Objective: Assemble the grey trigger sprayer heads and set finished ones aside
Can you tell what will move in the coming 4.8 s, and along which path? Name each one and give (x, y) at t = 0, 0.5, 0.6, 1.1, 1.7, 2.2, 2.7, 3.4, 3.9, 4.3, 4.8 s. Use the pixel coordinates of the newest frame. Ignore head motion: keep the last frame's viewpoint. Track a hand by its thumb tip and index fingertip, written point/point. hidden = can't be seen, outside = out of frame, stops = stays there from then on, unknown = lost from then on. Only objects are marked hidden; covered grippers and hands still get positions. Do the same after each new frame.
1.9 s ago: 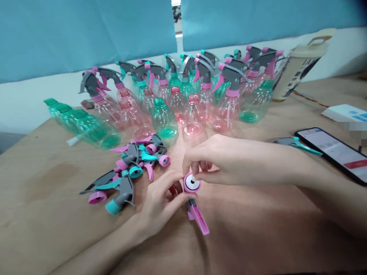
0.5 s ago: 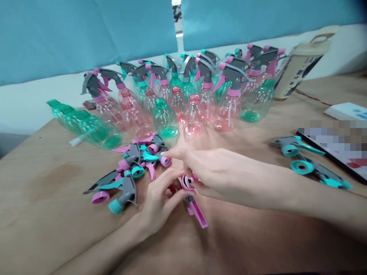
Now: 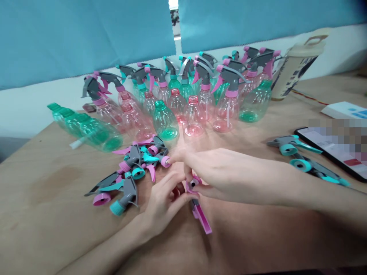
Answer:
grey sprayer head with pink collar and trigger: (194, 201) (195, 201) (194, 203) (195, 202) (194, 203) (192, 202) (196, 206) (229, 174) (263, 153) (269, 156) (276, 159)
left hand: (195, 194)/(192, 183) (194, 193)/(194, 182) (194, 195)/(194, 183) (194, 194)/(194, 181) (192, 193)/(194, 184) (193, 193)/(192, 189) (197, 198)/(195, 190) (243, 174)/(240, 160) (276, 159)/(275, 147) (217, 176)/(218, 164) (129, 208)/(132, 199)
right hand: (195, 186)/(180, 177) (199, 186)/(189, 180) (198, 187)/(188, 182) (202, 181)/(197, 185) (204, 178)/(202, 187) (200, 183)/(202, 194) (202, 183)/(208, 190) (276, 148)/(270, 138) (299, 153)/(296, 151) (251, 167)/(242, 161) (166, 171)/(165, 158)

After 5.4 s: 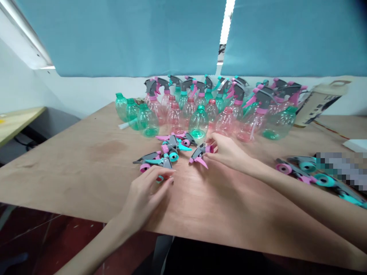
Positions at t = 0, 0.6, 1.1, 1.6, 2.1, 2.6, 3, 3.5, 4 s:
grey sprayer head with pink collar and trigger: (200, 154) (219, 175) (222, 166) (211, 159) (212, 157) (214, 158) (209, 163) (207, 160) (206, 160)
left hand: (169, 179)/(173, 176) (222, 189)/(222, 173) (227, 174)/(224, 164) (218, 165)/(216, 146) (217, 162)/(211, 142) (215, 162)/(218, 146) (212, 165)/(210, 142) (212, 162)/(208, 152) (210, 162)/(209, 152)
right hand: (208, 153)/(206, 147) (223, 180)/(218, 171) (228, 165)/(223, 161) (214, 161)/(212, 143) (213, 163)/(212, 141) (215, 160)/(219, 147) (219, 159)/(220, 152) (221, 182)/(215, 173) (220, 178)/(207, 167)

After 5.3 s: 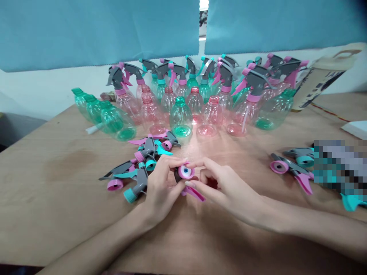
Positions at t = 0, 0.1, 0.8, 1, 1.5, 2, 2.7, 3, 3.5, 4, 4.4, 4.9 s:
grey sprayer head with pink collar and trigger: (186, 179) (186, 180) (186, 182) (186, 182) (190, 185) (189, 183) (184, 177) (182, 177) (187, 180) stops
left hand: (189, 174)/(186, 167) (189, 175)/(187, 168) (191, 178)/(188, 169) (191, 178)/(187, 170) (184, 181)/(192, 173) (192, 179)/(191, 168) (192, 176)/(186, 166) (191, 175)/(183, 166) (188, 176)/(188, 166) (188, 178)/(186, 167) (192, 181)/(190, 170) (189, 177)/(188, 167)
right hand: (191, 184)/(187, 177) (191, 184)/(187, 176) (190, 184)/(188, 176) (191, 184)/(190, 178) (191, 186)/(191, 177) (192, 185)/(198, 177) (194, 192)/(187, 172) (192, 195)/(181, 169) (193, 180)/(189, 169) (195, 182)/(186, 172) (195, 186)/(192, 173) (195, 184)/(191, 173)

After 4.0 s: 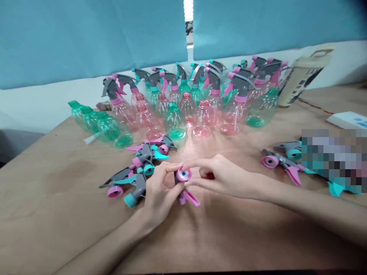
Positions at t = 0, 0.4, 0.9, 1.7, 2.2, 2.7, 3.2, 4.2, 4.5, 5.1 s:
grey sprayer head with pink collar and trigger: (183, 182) (187, 185) (185, 184) (179, 180) (185, 183) (184, 181) (186, 186) (191, 195) (190, 193) (189, 188)
left hand: (185, 179)/(182, 169) (189, 182)/(186, 172) (186, 178)/(184, 169) (186, 177)/(182, 172) (187, 179)/(183, 171) (186, 178)/(185, 165) (188, 183)/(188, 172) (195, 189)/(191, 185) (194, 190)/(192, 183) (195, 186)/(191, 173)
right hand: (190, 183)/(182, 173) (191, 186)/(188, 174) (191, 184)/(187, 175) (187, 204)/(182, 196) (189, 182)/(182, 174) (190, 182)/(187, 167) (191, 185)/(183, 172) (191, 197)/(188, 185) (191, 200)/(198, 186) (197, 174)/(199, 172)

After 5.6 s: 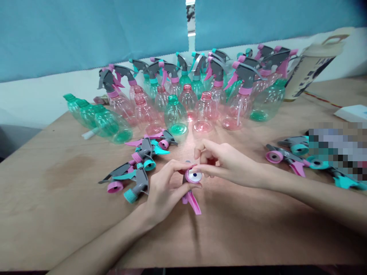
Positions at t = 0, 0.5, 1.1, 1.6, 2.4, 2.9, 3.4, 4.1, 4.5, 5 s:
grey sprayer head with pink collar and trigger: (191, 185) (191, 186) (191, 187) (191, 189) (193, 190) (192, 190) (192, 188) (191, 186) (191, 187) (194, 192)
left hand: (196, 183)/(192, 169) (197, 184)/(193, 168) (196, 184)/(193, 171) (199, 185)/(194, 173) (199, 186)/(195, 177) (199, 186)/(195, 176) (200, 186)/(195, 174) (199, 185)/(194, 170) (200, 187)/(195, 172) (203, 193)/(198, 177)
right hand: (194, 172)/(199, 163) (202, 174)/(200, 168) (201, 178)/(192, 169) (202, 181)/(190, 170) (203, 183)/(189, 175) (203, 182)/(199, 176) (201, 179)/(203, 175) (203, 176)/(206, 174) (202, 174)/(206, 170) (202, 177)/(204, 173)

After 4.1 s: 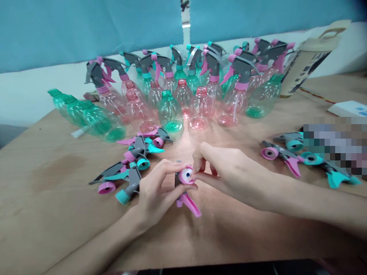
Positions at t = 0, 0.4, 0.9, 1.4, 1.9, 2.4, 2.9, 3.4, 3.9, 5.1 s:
grey sprayer head with pink collar and trigger: (185, 186) (185, 188) (189, 193) (188, 192) (190, 192) (193, 193) (214, 197) (250, 205) (279, 176) (310, 185)
left hand: (194, 184)/(188, 169) (195, 187)/(189, 172) (197, 193)/(192, 177) (198, 190)/(191, 177) (199, 189)/(193, 179) (200, 190)/(196, 180) (236, 206)/(233, 181) (298, 230)/(290, 189) (314, 182)/(296, 164) (297, 186)/(296, 174)
right hand: (197, 176)/(201, 173) (196, 174)/(201, 169) (196, 176)/(198, 173) (199, 178)/(196, 178) (204, 177)/(203, 179) (200, 184)/(199, 190) (243, 192)/(229, 197) (363, 268)/(332, 244) outside (315, 189)/(314, 174)

